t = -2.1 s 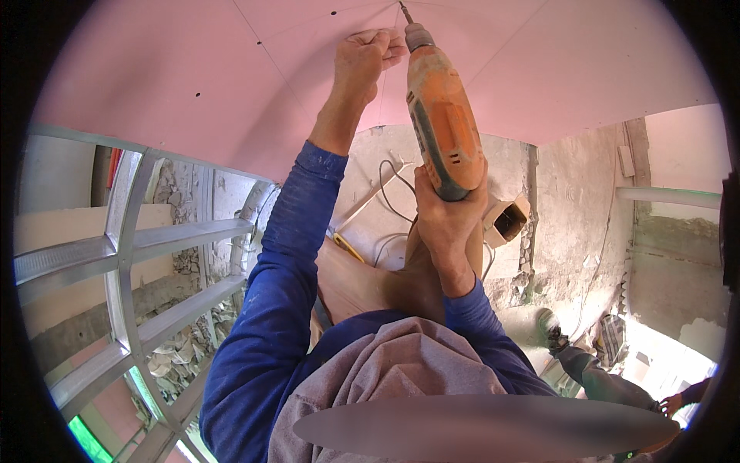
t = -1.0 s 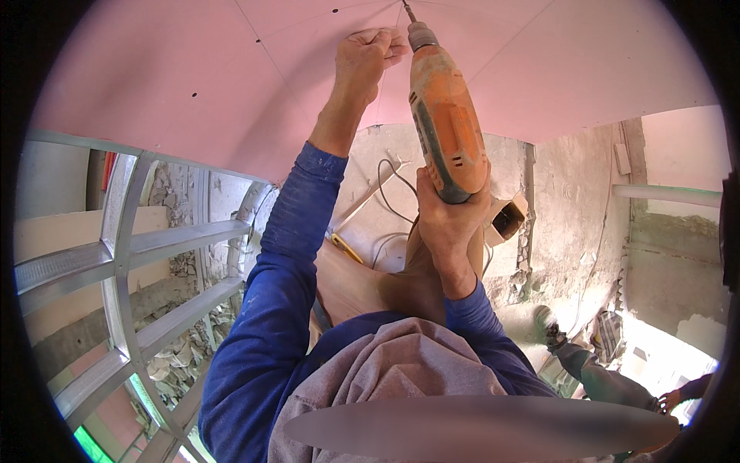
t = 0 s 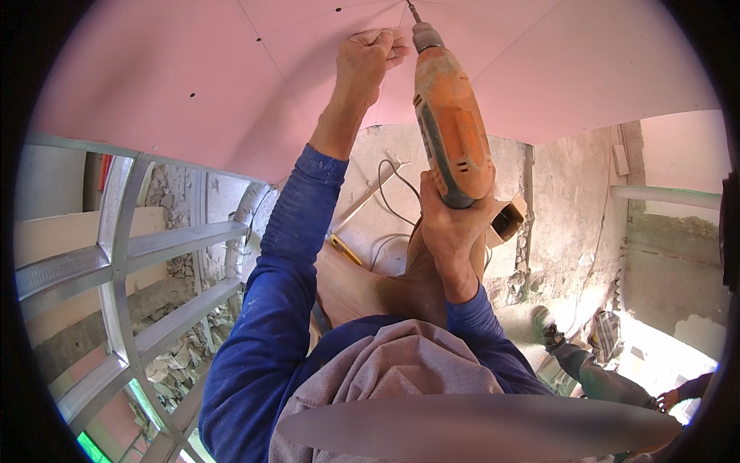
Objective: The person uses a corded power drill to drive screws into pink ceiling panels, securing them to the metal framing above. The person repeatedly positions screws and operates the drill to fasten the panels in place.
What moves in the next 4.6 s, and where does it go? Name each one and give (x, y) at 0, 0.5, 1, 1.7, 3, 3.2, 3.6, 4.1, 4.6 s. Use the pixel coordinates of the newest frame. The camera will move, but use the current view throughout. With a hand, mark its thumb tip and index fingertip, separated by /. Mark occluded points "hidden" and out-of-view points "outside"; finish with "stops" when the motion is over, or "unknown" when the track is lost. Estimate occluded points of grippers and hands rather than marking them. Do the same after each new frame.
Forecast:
orange corded power drill: (452, 123) (452, 123) (452, 122) (452, 123) (452, 127) (452, 126) (452, 126) (451, 121) (437, 129)
left hand: (388, 30)/(402, 33) (389, 31)/(402, 32) (388, 31)/(402, 32) (389, 30)/(402, 32) (458, 79)/(462, 91) (459, 78)/(462, 91) (458, 77)/(462, 90) (454, 71)/(460, 82) (445, 92)/(445, 94)

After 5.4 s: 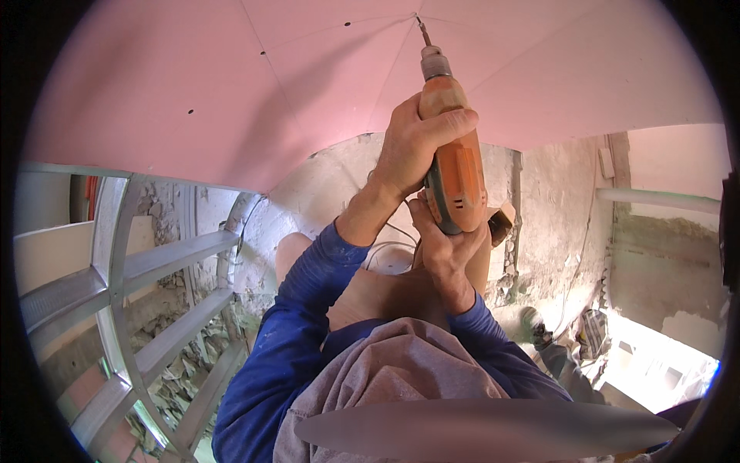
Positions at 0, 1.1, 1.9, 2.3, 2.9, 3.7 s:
orange corded power drill: (453, 153) (454, 151) (454, 148) (453, 148) (453, 143) (445, 131)
left hand: (468, 114)/(465, 117) (473, 110)/(467, 114) (467, 107)/(467, 114) (457, 102)/(468, 115) (453, 94)/(471, 109) (446, 86)/(454, 96)
right hand: (412, 207)/(459, 168) (416, 206)/(448, 171) (424, 205)/(472, 158) (425, 203)/(473, 154) (425, 199)/(479, 150) (425, 181)/(471, 136)

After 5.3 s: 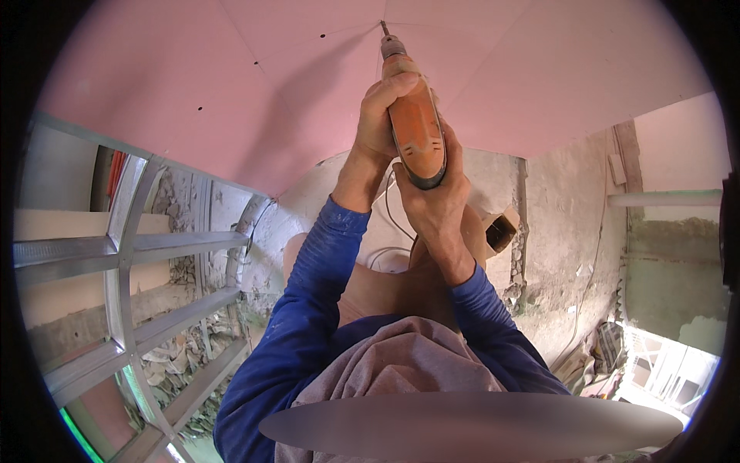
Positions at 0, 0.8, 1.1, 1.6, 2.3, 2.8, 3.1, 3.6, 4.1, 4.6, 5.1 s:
orange corded power drill: (414, 118) (409, 129) (390, 161) (356, 222) (370, 221) (371, 226) (371, 228) (371, 224) (370, 224) (368, 225) (363, 222)
left hand: (406, 76)/(421, 84) (406, 90)/(413, 94) (391, 131)/(398, 128) (360, 194)/(366, 187) (375, 204)/(376, 196) (377, 205)/(376, 196) (377, 206)/(375, 196) (378, 203)/(377, 195) (378, 202)/(376, 193) (372, 203)/(372, 196) (364, 200)/(365, 195)
right hand: (400, 165)/(441, 120) (391, 177)/(434, 127) (410, 211)/(430, 157) (496, 234)/(496, 230) (481, 236)/(483, 236) stops

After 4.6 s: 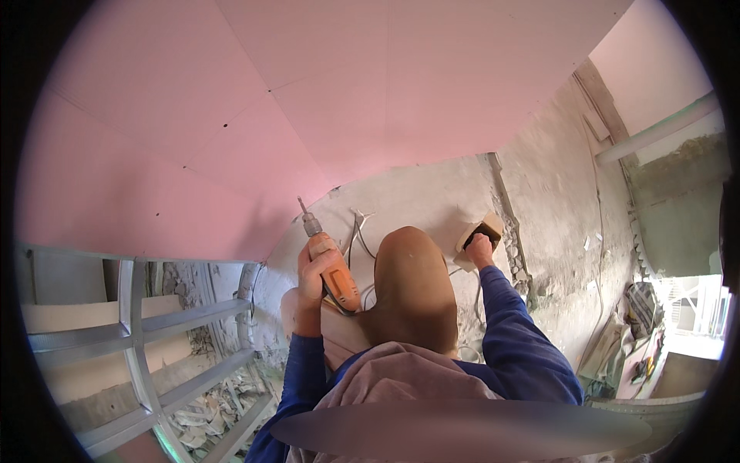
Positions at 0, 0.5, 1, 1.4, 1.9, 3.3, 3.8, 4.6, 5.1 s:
orange corded power drill: (334, 272) (331, 270) (330, 270) (324, 266) (306, 263) (303, 221) (339, 221) (332, 228) (335, 225)
handful of black screws: hidden hidden hidden hidden (483, 233) hidden (259, 206) (211, 201) (212, 199)
left hand: (331, 252)/(332, 244) (326, 250)/(328, 244) (325, 250)/(327, 244) (307, 246)/(326, 231) (254, 232)/(305, 221) (248, 216)/(291, 188) (254, 202)/(253, 196) (224, 196)/(227, 188) (229, 200)/(231, 193)
right hand: (471, 242)/(473, 242) (471, 242)/(471, 242) (472, 245)/(471, 243) (474, 241)/(476, 240) (487, 223)/(486, 226) (322, 264)/(320, 213) (367, 266)/(351, 227) stops

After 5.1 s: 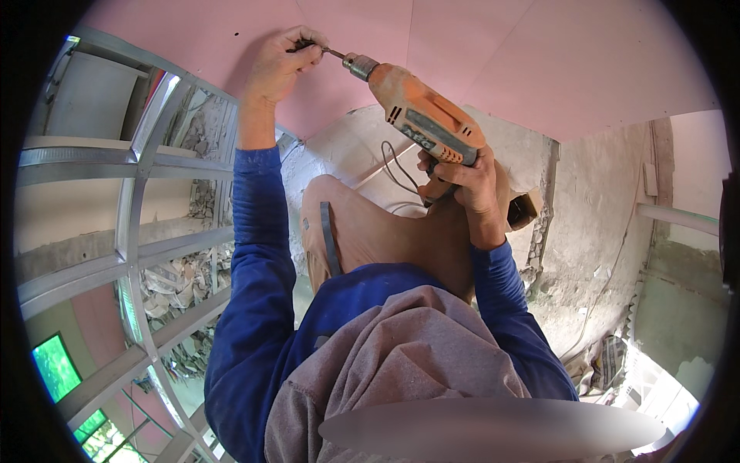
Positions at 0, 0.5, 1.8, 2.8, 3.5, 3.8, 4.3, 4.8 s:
orange corded power drill: (424, 115) (425, 111) (483, 100) (483, 91) (490, 89) (489, 87) (490, 85) (490, 78)
handful of black screws: (299, 45) (300, 40) (460, 13) (457, 10) (441, 23) stops
black drywall screw: (320, 47) (323, 41) outside outside outside outside outside hidden
left hand: (318, 52)/(323, 47) (315, 40)/(320, 34) outside/(472, 0) outside (452, 8)/(458, 13) stops
right hand: (439, 169)/(436, 126) (442, 168)/(436, 125) (450, 137)/(493, 115) (453, 126)/(497, 107) (452, 123)/(511, 99) (451, 121)/(507, 99) (452, 118)/(507, 97) (452, 109)/(506, 90)

